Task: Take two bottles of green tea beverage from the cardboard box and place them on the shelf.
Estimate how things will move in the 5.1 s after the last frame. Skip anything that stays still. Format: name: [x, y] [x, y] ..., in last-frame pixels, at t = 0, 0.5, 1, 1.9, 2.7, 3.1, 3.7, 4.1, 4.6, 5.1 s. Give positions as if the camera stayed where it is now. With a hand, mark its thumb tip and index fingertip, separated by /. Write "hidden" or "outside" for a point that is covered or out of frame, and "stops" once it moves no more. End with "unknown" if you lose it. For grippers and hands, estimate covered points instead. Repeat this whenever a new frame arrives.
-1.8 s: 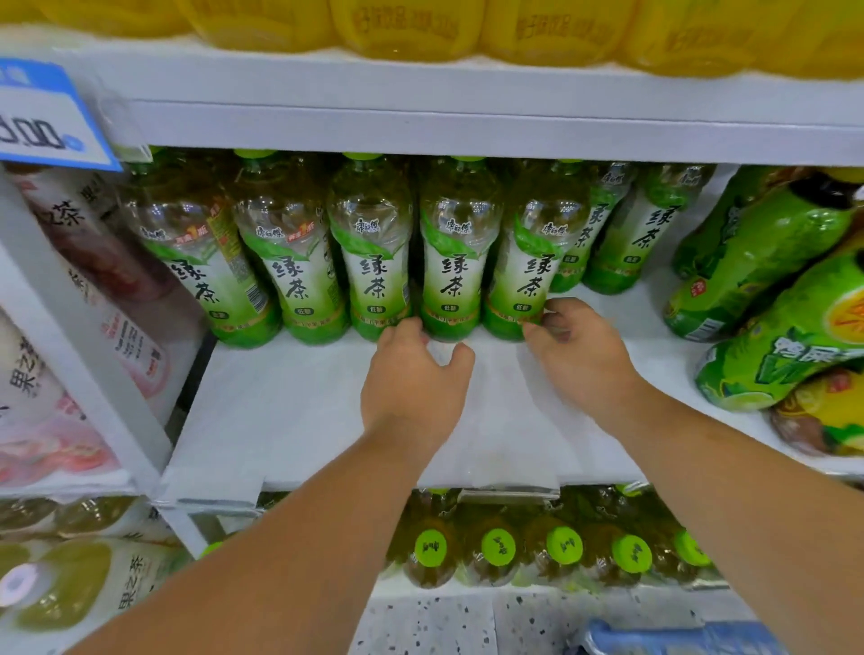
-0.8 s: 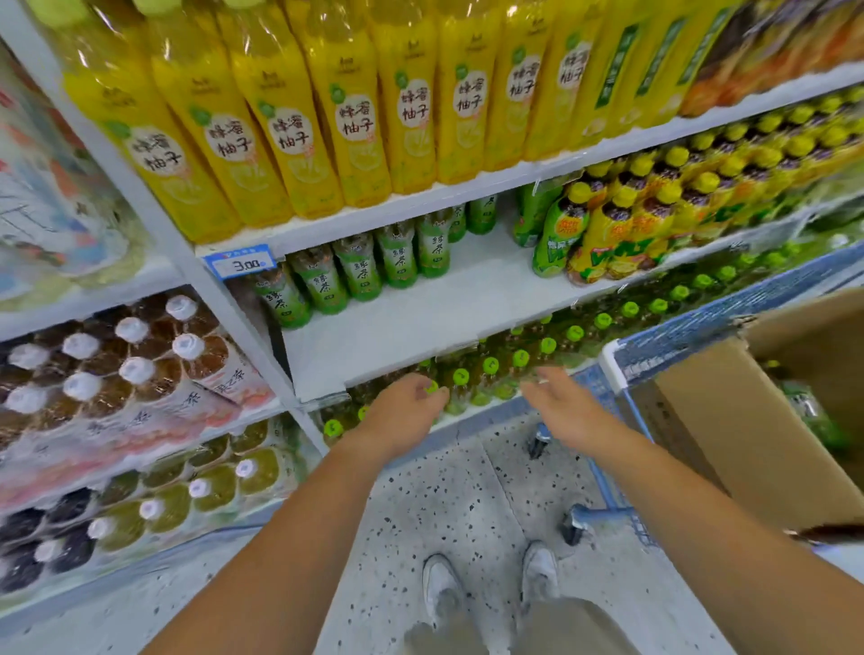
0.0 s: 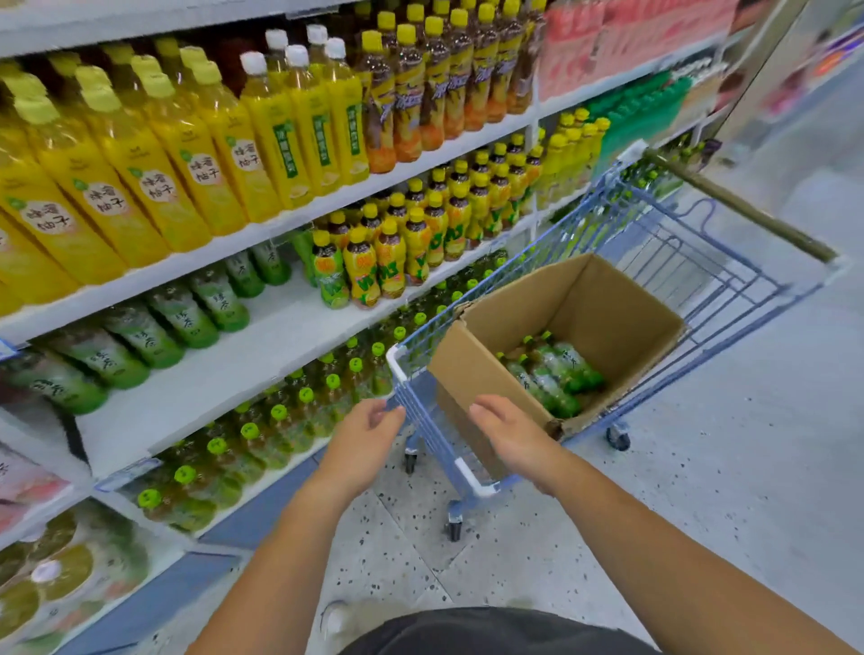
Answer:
green tea bottle: hidden hidden [515, 360] [486, 399] [503, 413] [513, 375] [556, 343] [522, 339] [443, 395] [279, 493]
green tea bottle: hidden [523, 397] [523, 397] [525, 390] [543, 372] [560, 347] [599, 311] [569, 292] [497, 321] [373, 399]
left hand: [400, 400]/[387, 395] [557, 372]/[527, 370] [555, 351]/[539, 359] [523, 414]/[498, 420] [523, 402]/[508, 412] [535, 369]/[509, 386] [582, 340]/[553, 331] [554, 335]/[524, 339] [483, 384]/[454, 394] [316, 487]/[278, 492]
right hand: [472, 401]/[476, 393] [613, 368]/[600, 365] [601, 330]/[594, 334] [521, 399]/[525, 401] [529, 380]/[529, 382] [547, 358]/[547, 359] [587, 331]/[573, 326] [552, 313]/[542, 300] [482, 344]/[467, 327] [365, 417]/[362, 397]

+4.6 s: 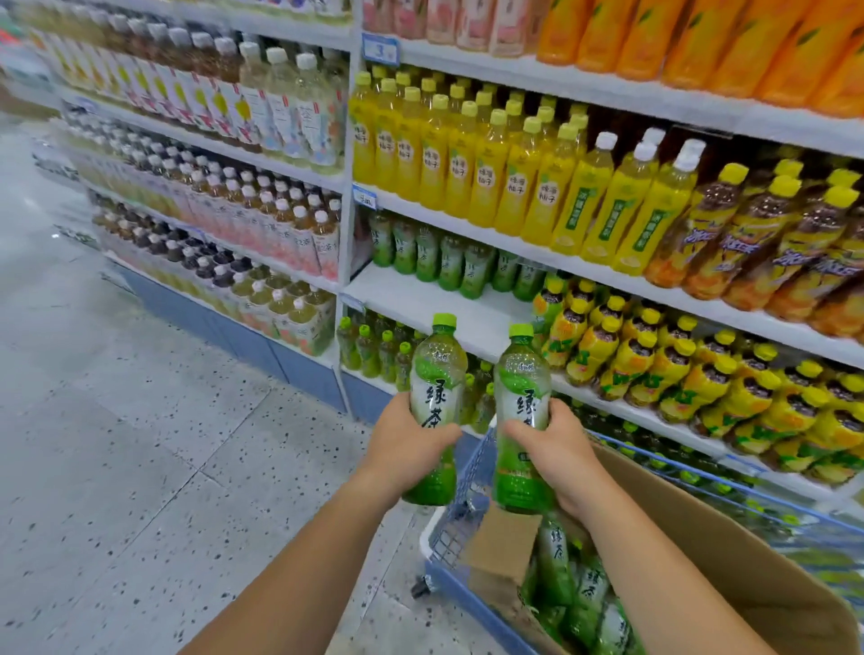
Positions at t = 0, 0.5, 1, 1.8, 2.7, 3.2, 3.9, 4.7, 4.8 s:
green tea bottle: [436, 408] [320, 333] [387, 294] [467, 287] [485, 292] [498, 278] [503, 275] stops
green tea bottle: [522, 416] [407, 357] [447, 315] [493, 299] [511, 300] [522, 287] [527, 284] stops
left hand: [457, 432]/[437, 413] [331, 349]/[328, 337] [397, 313]/[391, 297] [472, 309]/[468, 289] [471, 319]/[471, 308] [487, 306]/[473, 312] [493, 297]/[482, 307] stops
right hand: [501, 422]/[516, 407] [398, 366]/[414, 358] [437, 325]/[450, 318] [484, 310]/[501, 306] [489, 322]/[504, 322] [504, 310]/[517, 311] [511, 304]/[528, 307] stops

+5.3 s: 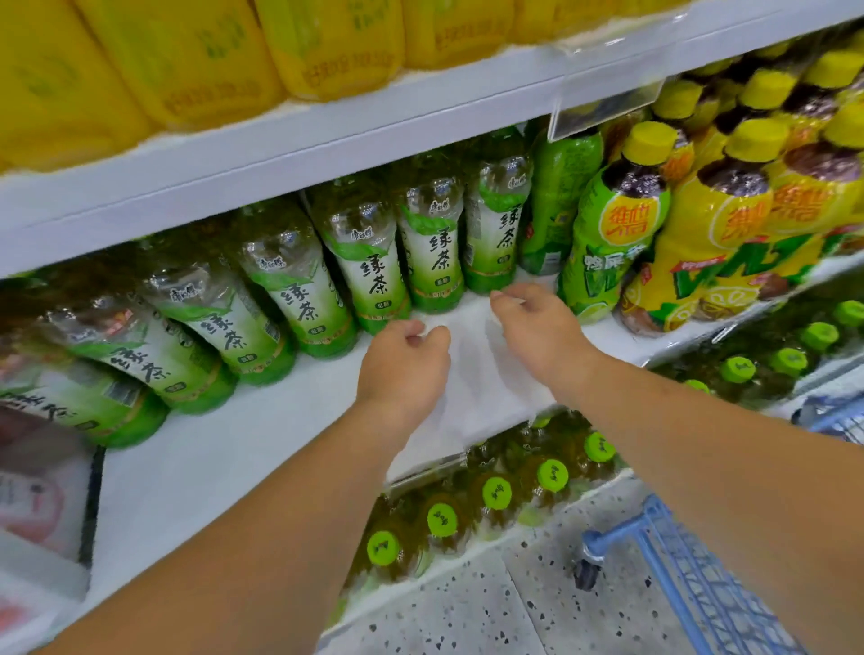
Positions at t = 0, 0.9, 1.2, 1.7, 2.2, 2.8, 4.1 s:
left hand: [435, 332]/[424, 336] outside unknown
right hand: [494, 295]/[501, 292] outside unknown

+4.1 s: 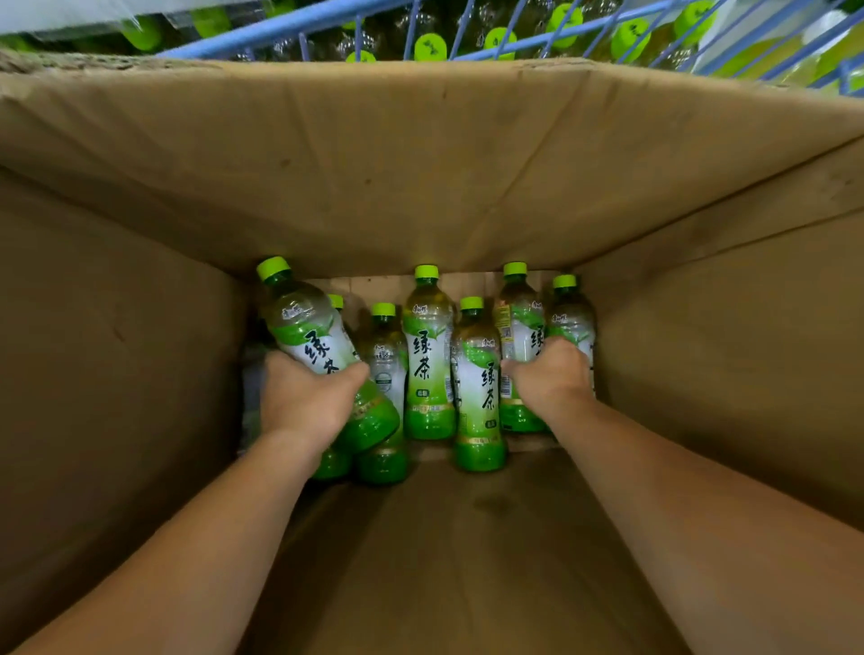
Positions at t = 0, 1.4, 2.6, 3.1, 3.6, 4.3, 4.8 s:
green tea bottle: [325, 354] [252, 474] hidden hidden hidden hidden outside
green tea bottle: [520, 347] [630, 575] hidden hidden hidden hidden outside
left hand: [361, 362]/[312, 357] [348, 513]/[299, 440] unknown
right hand: [502, 357]/[531, 367] [507, 524]/[563, 499] unknown

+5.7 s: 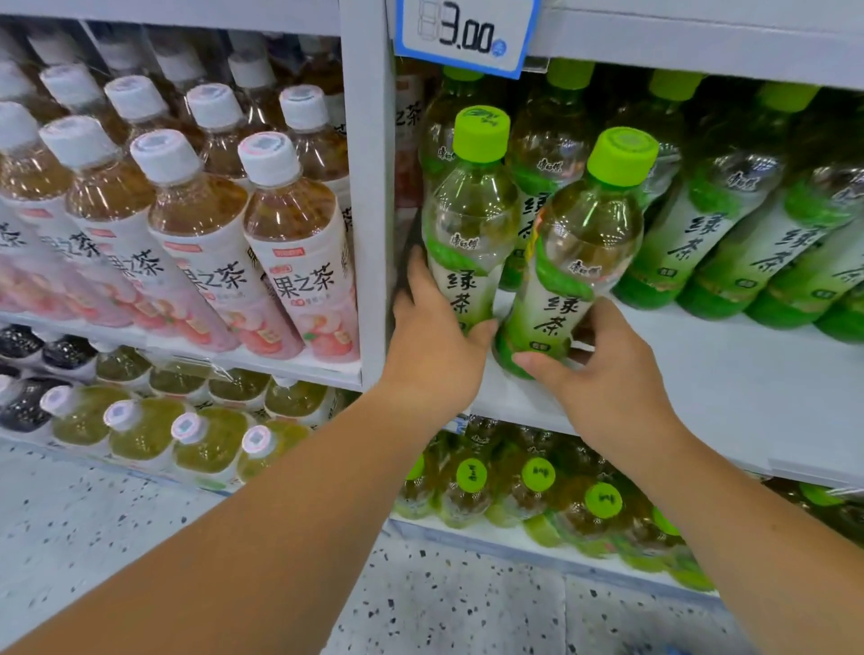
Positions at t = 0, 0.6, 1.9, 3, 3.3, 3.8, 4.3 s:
green tea bottle: [467, 236] [453, 211] [453, 207] [450, 243] stops
green tea bottle: [570, 259] [547, 221] [546, 225] [534, 241] stops
left hand: [489, 315]/[421, 256] [468, 307]/[409, 269] [457, 296]/[431, 304] outside unknown
right hand: [512, 350]/[551, 302] [504, 312]/[527, 275] [508, 307]/[530, 280] outside unknown

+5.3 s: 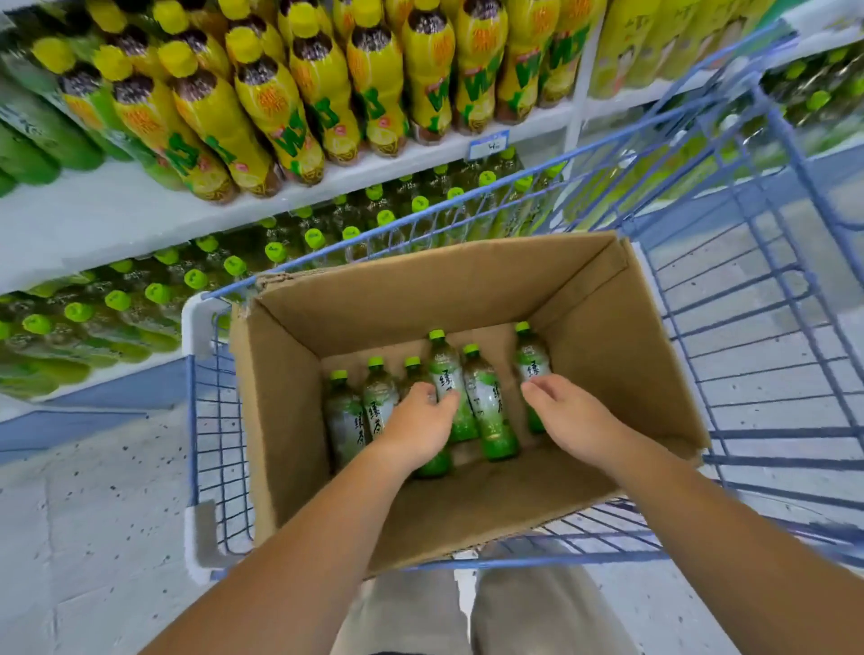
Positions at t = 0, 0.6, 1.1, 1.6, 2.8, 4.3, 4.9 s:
green tea bottle: [450, 382] [450, 382] [467, 372] [469, 385] [375, 366] outside outside
green tea bottle: [532, 371] [532, 371] [534, 376] [532, 378] [541, 383] outside outside
left hand: [454, 382]/[435, 384] [458, 398]/[444, 390] [489, 399]/[456, 381] [489, 399]/[475, 396] [412, 434]/[354, 372] unknown
right hand: [524, 379]/[524, 382] [535, 387]/[549, 386] [521, 394]/[545, 374] [517, 397]/[524, 389] [494, 422]/[534, 376] outside outside

